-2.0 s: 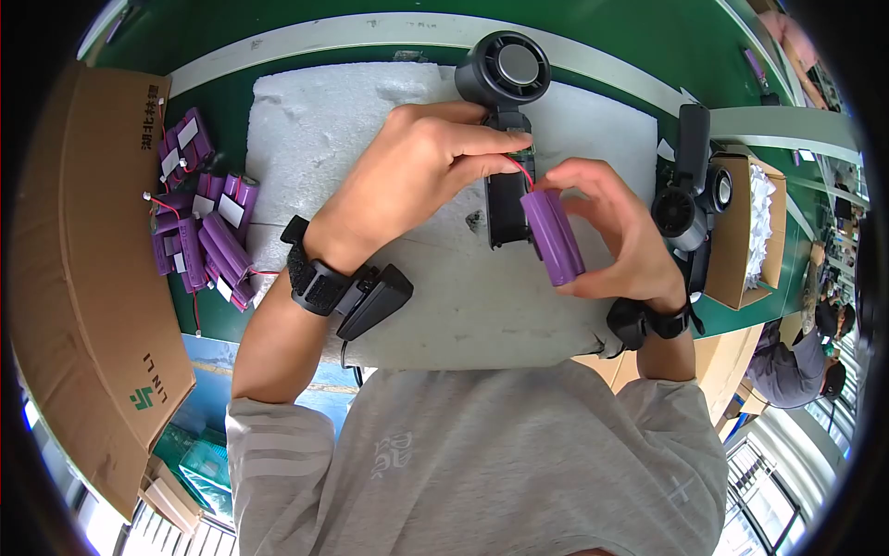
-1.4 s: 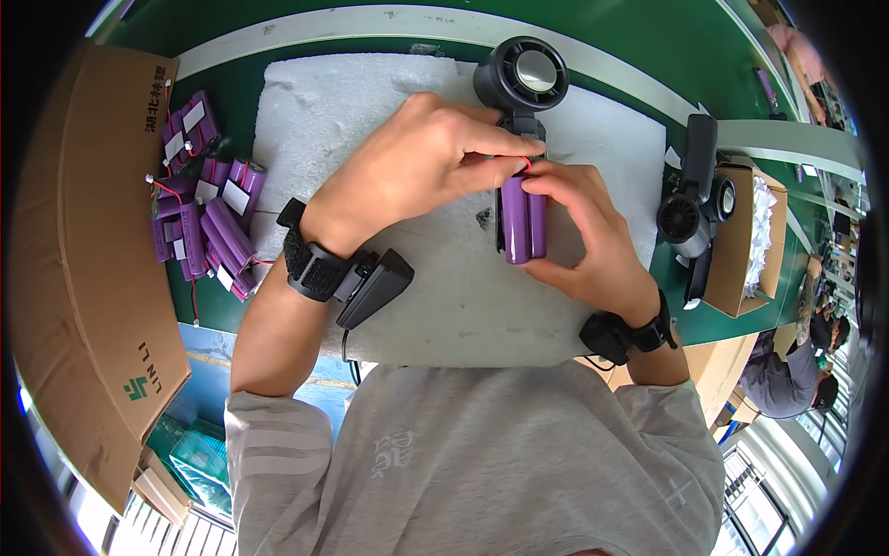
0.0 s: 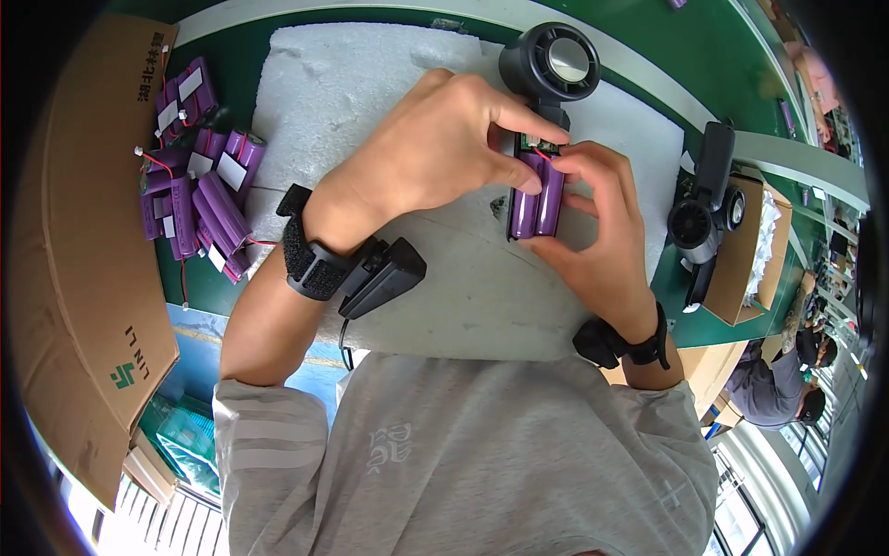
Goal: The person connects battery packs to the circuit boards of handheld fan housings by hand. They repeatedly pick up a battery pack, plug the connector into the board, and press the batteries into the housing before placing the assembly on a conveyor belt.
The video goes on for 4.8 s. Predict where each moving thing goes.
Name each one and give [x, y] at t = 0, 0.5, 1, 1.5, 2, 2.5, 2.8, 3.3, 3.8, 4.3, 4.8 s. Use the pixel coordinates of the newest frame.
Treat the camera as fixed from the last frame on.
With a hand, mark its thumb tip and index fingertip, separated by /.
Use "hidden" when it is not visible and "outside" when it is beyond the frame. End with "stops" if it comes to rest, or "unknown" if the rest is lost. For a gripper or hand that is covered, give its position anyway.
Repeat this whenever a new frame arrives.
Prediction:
black handheld fan housing: [545, 118] [553, 140] [539, 128] [784, 81] stops
purple battery pack: [536, 196] [534, 183] [544, 177] outside stops
black handheld fan housing: [704, 192] [704, 192] [704, 192] [704, 192] [708, 179] [695, 175] [561, 161] [575, 184] [559, 149] [573, 147] [575, 153]
purple battery pack: [238, 164] [238, 164] [238, 164] [238, 164] [238, 164] [253, 155] [234, 152] [620, 167] [629, 216] [610, 221] [614, 217]
left hand: [531, 186]/[557, 140] [525, 189]/[557, 142] [539, 181]/[568, 129] [521, 106]/[532, 64] [465, 70]/[473, 24] [264, 166]/[263, 121] [252, 152]/[252, 113] [474, 150]/[396, 91] [535, 196]/[540, 149] [536, 181]/[548, 160] [543, 196]/[564, 172]
right hand: [528, 232]/[550, 166] [529, 241]/[538, 172] [531, 232]/[546, 162] [631, 88]/[654, 39] [683, 177]/[711, 150] [691, 180]/[704, 147] [595, 189]/[583, 190] [598, 235]/[575, 231] [563, 184]/[587, 183] [556, 185]/[583, 181] [560, 185]/[580, 173]

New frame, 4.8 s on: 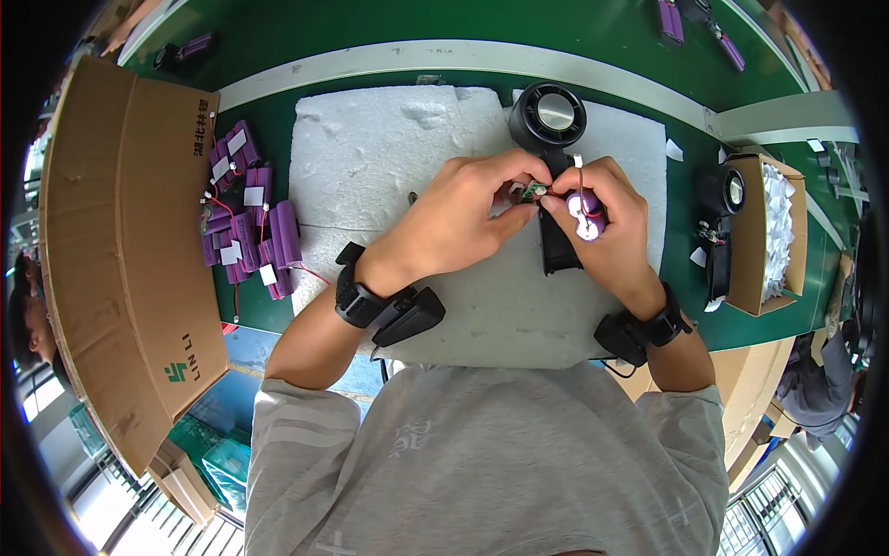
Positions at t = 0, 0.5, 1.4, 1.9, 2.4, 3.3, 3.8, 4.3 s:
black handheld fan housing: [554, 167] [553, 170] [555, 172] [536, 180] [535, 181] [535, 180] [535, 179] [542, 180]
purple battery pack: [586, 214] [580, 215] [576, 223] [554, 247] [573, 235] [572, 218] stops
left hand: [530, 210]/[545, 185] [527, 211]/[545, 187] [511, 206]/[540, 186] [488, 202]/[520, 198] [514, 212]/[537, 180] [513, 213]/[535, 171] [519, 210]/[528, 174] [522, 213]/[531, 177]
right hand: [547, 198]/[560, 184] [549, 206]/[561, 190] [547, 212]/[556, 198] [525, 235]/[530, 215] [531, 229]/[533, 195] [541, 204]/[549, 185] [543, 195]/[551, 179] [549, 196]/[557, 179]

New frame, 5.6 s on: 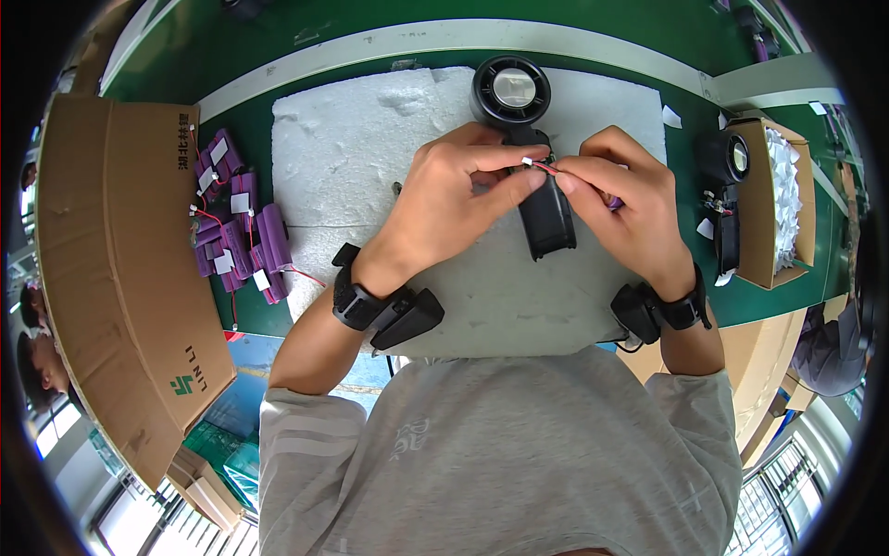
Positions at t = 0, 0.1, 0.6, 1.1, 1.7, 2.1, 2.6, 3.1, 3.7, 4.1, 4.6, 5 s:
black handheld fan housing: [529, 149] [530, 149] [528, 150] [531, 150] [532, 148] [532, 147] [532, 148] [533, 163] [533, 167] [534, 167] [532, 160] [515, 135]
purple battery pack: [610, 199] [610, 199] [582, 212] [590, 203] [583, 218] [582, 220] [580, 220] [584, 211] [584, 203] [583, 202] [581, 195] [571, 179]
left hand: [530, 181]/[545, 150] [528, 177]/[539, 148] [528, 176]/[540, 149] [523, 172]/[543, 148] [511, 189]/[542, 151] [512, 189]/[540, 151] [508, 186]/[543, 152] [517, 196]/[545, 168] [519, 201]/[550, 178] [514, 200]/[545, 179] [512, 189]/[543, 168] [496, 171]/[526, 141]
right hand: [560, 178]/[566, 168] [561, 180]/[563, 171] [547, 192]/[552, 184] [549, 189]/[549, 177] [546, 204]/[548, 203] [542, 206]/[548, 200] [543, 202]/[546, 193] [543, 202]/[554, 177] [544, 198]/[547, 158] [541, 197]/[546, 163] [539, 187]/[546, 152] [552, 180]/[559, 143]

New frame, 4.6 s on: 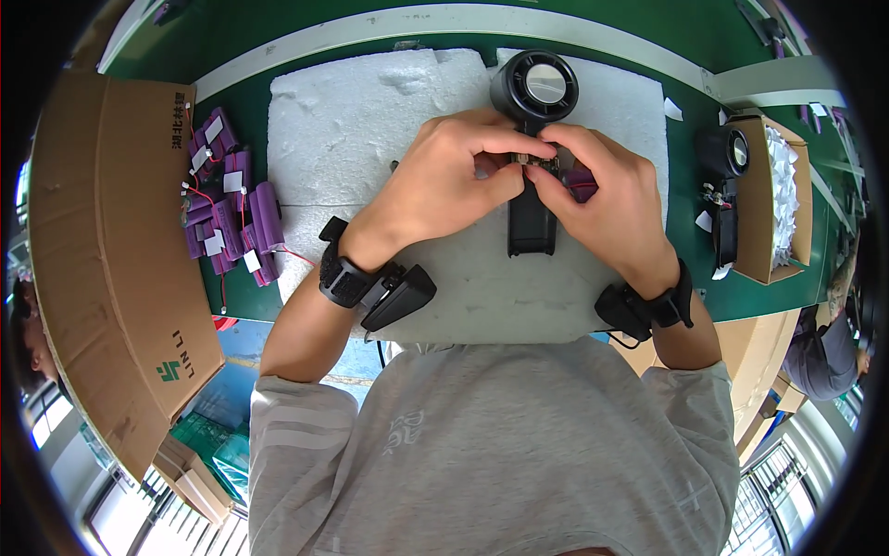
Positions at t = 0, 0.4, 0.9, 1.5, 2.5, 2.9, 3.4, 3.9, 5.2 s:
black handheld fan housing: [532, 145] [516, 119] [513, 116] [511, 121] [510, 124] [500, 123] [498, 123] [493, 124] [511, 124]
purple battery pack: [581, 181] [572, 165] [578, 168] [575, 173] [570, 172] [567, 169] [565, 171] [555, 173] [545, 216]
white adhesive backing paper: hidden hidden [584, 164] [579, 170] [579, 166] [577, 164] [641, 102] hidden hidden
left hand: [512, 173]/[544, 152] [495, 154]/[527, 124] [497, 156]/[525, 125] [494, 161]/[522, 130] [485, 160]/[514, 129] [479, 159]/[507, 129] [476, 158]/[500, 127] [475, 158]/[496, 128] [504, 155]/[523, 126]
right hand: [538, 172]/[547, 137] [552, 165]/[561, 128] [588, 189]/[594, 174] [589, 194]/[590, 182] [588, 188]/[593, 173] [585, 180]/[602, 169] [645, 125]/[651, 121] [552, 178]/[554, 146] [560, 270]/[528, 164]

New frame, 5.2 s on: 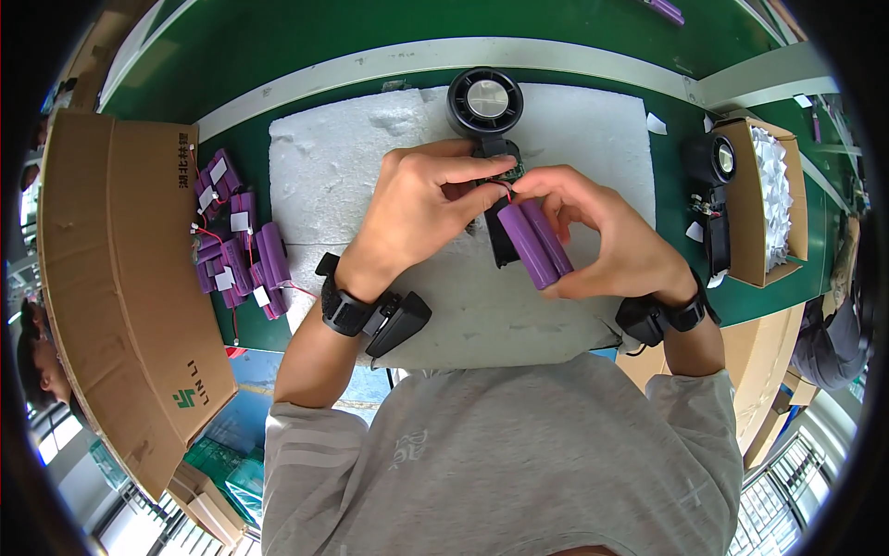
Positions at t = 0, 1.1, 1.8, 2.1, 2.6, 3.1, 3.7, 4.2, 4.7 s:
purple battery pack: [535, 243] [516, 227] [515, 226] [514, 225] [512, 222] [511, 221] [509, 221] [506, 219] [502, 214]
left hand: [493, 187]/[509, 159] [483, 192]/[514, 162] [488, 189]/[516, 161] [489, 195]/[511, 163] [507, 222]/[516, 170] [507, 218]/[516, 165] [497, 229]/[512, 169] [502, 234]/[516, 171] [508, 220]/[518, 167]
right hand: [551, 295]/[516, 196] [536, 267]/[518, 219] [534, 262]/[544, 239] [532, 259]/[539, 237] [531, 258]/[528, 219] [529, 255]/[522, 211] [535, 274]/[520, 174] [534, 277]/[518, 188] [533, 272]/[510, 197]

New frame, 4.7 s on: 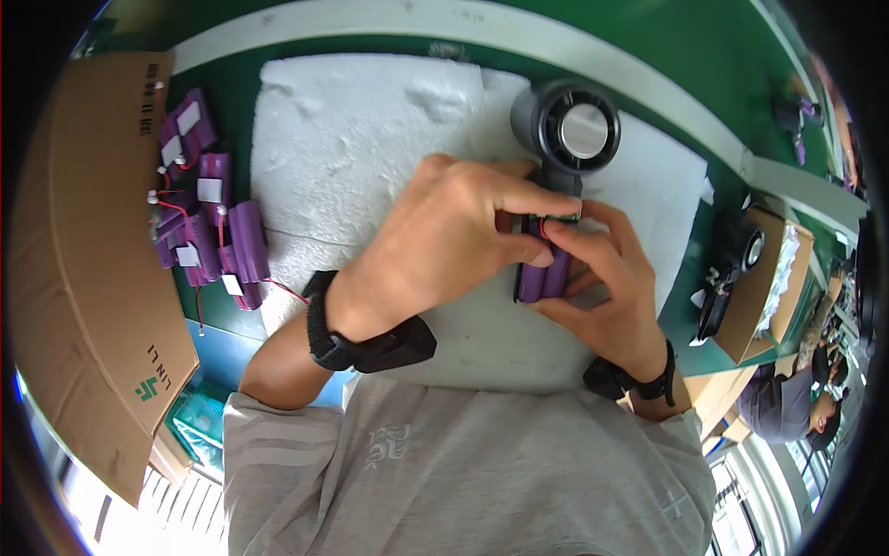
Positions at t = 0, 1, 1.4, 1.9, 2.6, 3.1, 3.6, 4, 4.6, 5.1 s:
black handheld fan housing: [558, 188] [591, 95] [751, 29] stops
purple battery pack: [545, 261] [581, 143] [725, 37] stops
black handheld fan housing: [725, 278] [725, 278] [725, 278] [727, 273] [652, 266] [558, 229] [557, 201] stops
purple battery pack: [249, 240] [249, 240] [249, 240] [238, 227] [528, 144] [564, 188] [611, 225] [575, 253] [562, 266] [566, 277]
left hand: [538, 254]/[570, 204] [524, 189]/[548, 124] [257, 271]/[286, 232] [253, 246]/[259, 235] [471, 60]/[492, 76] [488, 91]/[509, 97] [512, 206]/[531, 182] [514, 229]/[538, 214] [490, 217]/[544, 216] [504, 237]/[542, 231]
right hand: [542, 304]/[548, 231] [575, 183]/[607, 113] [680, 217]/[696, 169] [729, 255]/[760, 233] [670, 204]/[702, 158] [625, 222]/[671, 139] [562, 224]/[581, 198] [550, 231]/[555, 215] [546, 240]/[547, 231] [537, 251]/[550, 238]

